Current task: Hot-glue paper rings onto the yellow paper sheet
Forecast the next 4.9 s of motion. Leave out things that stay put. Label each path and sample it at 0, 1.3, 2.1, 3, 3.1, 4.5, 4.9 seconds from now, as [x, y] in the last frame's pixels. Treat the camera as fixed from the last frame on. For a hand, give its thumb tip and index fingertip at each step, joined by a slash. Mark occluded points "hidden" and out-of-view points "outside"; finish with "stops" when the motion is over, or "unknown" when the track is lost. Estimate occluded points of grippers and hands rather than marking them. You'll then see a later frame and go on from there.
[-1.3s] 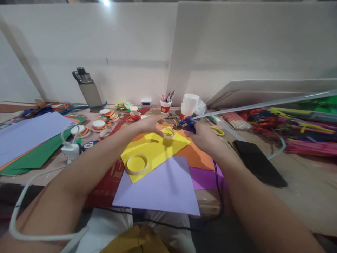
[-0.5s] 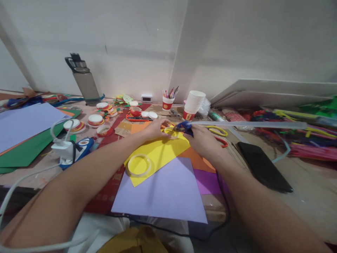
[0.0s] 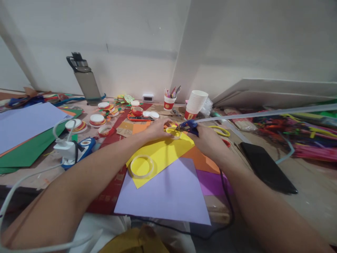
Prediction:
blue hot glue gun: [189, 126] [193, 123] [187, 125] [179, 124] [178, 124] [179, 124] [183, 126]
yellow paper sheet: [158, 155] [165, 158] [169, 167] stops
large paper ring: [142, 167] [177, 178] [182, 183] stops
left hand: [174, 137]/[174, 123] [168, 131]/[160, 134] [171, 139]/[173, 122] [171, 139]/[172, 120] [172, 139]/[172, 119] [172, 139]/[170, 118] [171, 139]/[168, 116]
right hand: [188, 132]/[189, 130] [192, 129]/[192, 126] [186, 132]/[185, 127] [180, 131]/[180, 127] [178, 131]/[179, 126] [180, 131]/[180, 126] [185, 132]/[185, 128]

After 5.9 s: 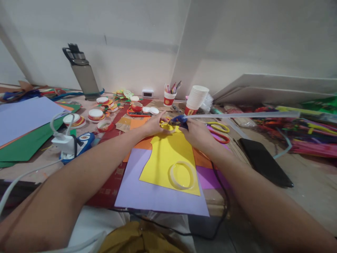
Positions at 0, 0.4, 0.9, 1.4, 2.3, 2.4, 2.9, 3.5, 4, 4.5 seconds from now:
blue hot glue gun: [180, 121] [182, 121] [186, 120] [185, 120] [186, 120] [186, 119] [183, 120] [177, 122] [172, 121] [171, 122]
yellow paper sheet: [171, 160] [171, 161] [169, 159] [169, 159] [175, 160] [175, 160] [177, 159] stops
small paper ring: [167, 128] [167, 127] [166, 127] [165, 128] [166, 129] [165, 128] [159, 128] stops
large paper ring: [182, 176] [182, 176] [182, 176] [182, 176] [194, 177] [194, 175] [198, 170] stops
left hand: [171, 134]/[169, 111] [172, 133]/[169, 114] [156, 120]/[154, 122] [157, 124]/[161, 121] [158, 124]/[159, 122] [156, 123]/[158, 121] [162, 130]/[162, 117] [162, 134]/[162, 117] stops
right hand: [181, 127]/[181, 125] [183, 127]/[183, 124] [186, 126]/[186, 123] [186, 127]/[185, 124] [186, 126]/[185, 125] [186, 126]/[185, 125] [182, 126]/[182, 125] [178, 128]/[179, 127] [174, 127]/[174, 124] [174, 128]/[174, 127]

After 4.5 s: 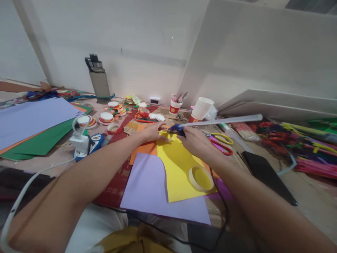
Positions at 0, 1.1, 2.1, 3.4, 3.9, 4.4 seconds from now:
blue hot glue gun: [177, 129] [179, 130] [180, 129] [186, 127] [186, 126] [190, 124]
yellow paper sheet: [182, 167] [181, 167] [180, 167] [180, 165] [178, 157] [179, 163]
large paper ring: [201, 179] [201, 179] [201, 179] [201, 179] [199, 168] [207, 175]
left hand: [168, 141]/[168, 124] [168, 141]/[168, 122] [167, 141]/[166, 122] [162, 144]/[166, 124] [158, 144]/[162, 124] [155, 133]/[155, 132]
right hand: [179, 135]/[179, 135] [180, 136]/[180, 135] [181, 135]/[181, 133] [185, 134]/[184, 131] [186, 133]/[185, 130] [186, 131]/[186, 128]

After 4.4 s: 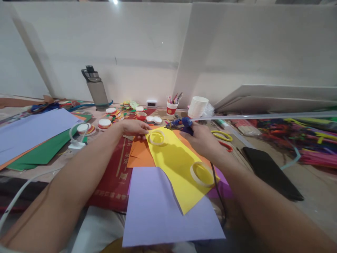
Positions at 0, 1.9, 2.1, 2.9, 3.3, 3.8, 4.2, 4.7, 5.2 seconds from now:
yellow paper sheet: [178, 164] [175, 139] [175, 139] [173, 139] [175, 143] stops
small paper ring: [156, 138] [159, 130] [159, 130] [159, 129] [157, 137] stops
lavender paper sheet: [166, 205] [177, 180] [170, 170] [178, 177] stops
orange paper sheet: [142, 153] [142, 153] [142, 153] [144, 138] [142, 148] stops
left hand: [151, 135]/[152, 135] [161, 205]/[186, 180] [165, 168]/[169, 160] [150, 126]/[146, 126] [146, 127]/[143, 124] [151, 127]/[152, 130] [159, 127]/[159, 126] [158, 129]/[160, 126] [158, 130]/[161, 128]

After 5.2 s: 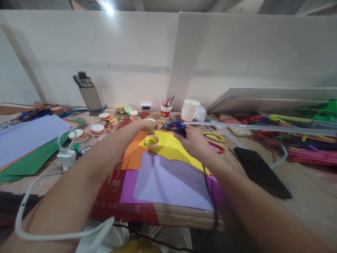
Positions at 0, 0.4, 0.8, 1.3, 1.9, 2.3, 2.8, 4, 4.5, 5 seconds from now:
blue hot glue gun: [177, 126] [178, 126] [180, 124] [177, 128] [172, 135] [169, 138] [165, 139] [164, 140] [169, 141] [164, 140]
yellow paper sheet: [170, 147] [170, 146] [165, 139] [165, 146] [168, 150] stops
small paper ring: [152, 141] [152, 141] [152, 138] [150, 148] [156, 147] stops
left hand: [153, 134]/[156, 132] [155, 130]/[157, 127] [152, 128]/[149, 128] [150, 147]/[152, 133] [157, 155]/[159, 133] stops
right hand: [175, 133]/[176, 131] [176, 132]/[177, 131] [177, 130]/[178, 129] [173, 135]/[172, 132] [171, 141]/[172, 140] [171, 144]/[172, 143] [166, 144]/[168, 144] [165, 145]/[166, 144] [170, 146]/[173, 145] [165, 146]/[167, 145]

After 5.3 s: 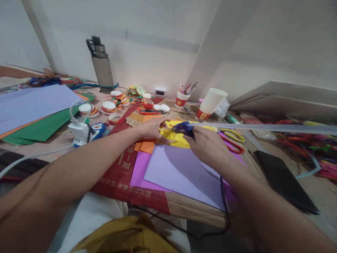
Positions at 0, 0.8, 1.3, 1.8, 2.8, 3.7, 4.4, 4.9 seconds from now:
blue hot glue gun: [184, 128] [184, 128] [184, 128] [183, 127] [185, 126] [181, 128] [191, 120] [194, 124]
yellow paper sheet: [181, 138] [181, 138] [181, 139] [181, 138] [179, 136] [183, 129] [178, 126] [179, 126]
large paper ring: [210, 127] [210, 127] [210, 127] [210, 127] [210, 127] [210, 124] [207, 116] [204, 108]
left hand: [169, 144]/[172, 121] [168, 143]/[173, 121] [168, 143]/[173, 121] [168, 143]/[172, 120] [162, 124]/[165, 119] [161, 126]/[160, 119] [164, 113]/[158, 111] [161, 122]/[156, 119]
right hand: [186, 134]/[188, 135] [185, 133]/[186, 134] [184, 135]/[185, 134] [185, 133]/[185, 132] [187, 132]/[189, 131] [183, 134]/[184, 132] [192, 127]/[191, 125] [195, 131]/[193, 132]

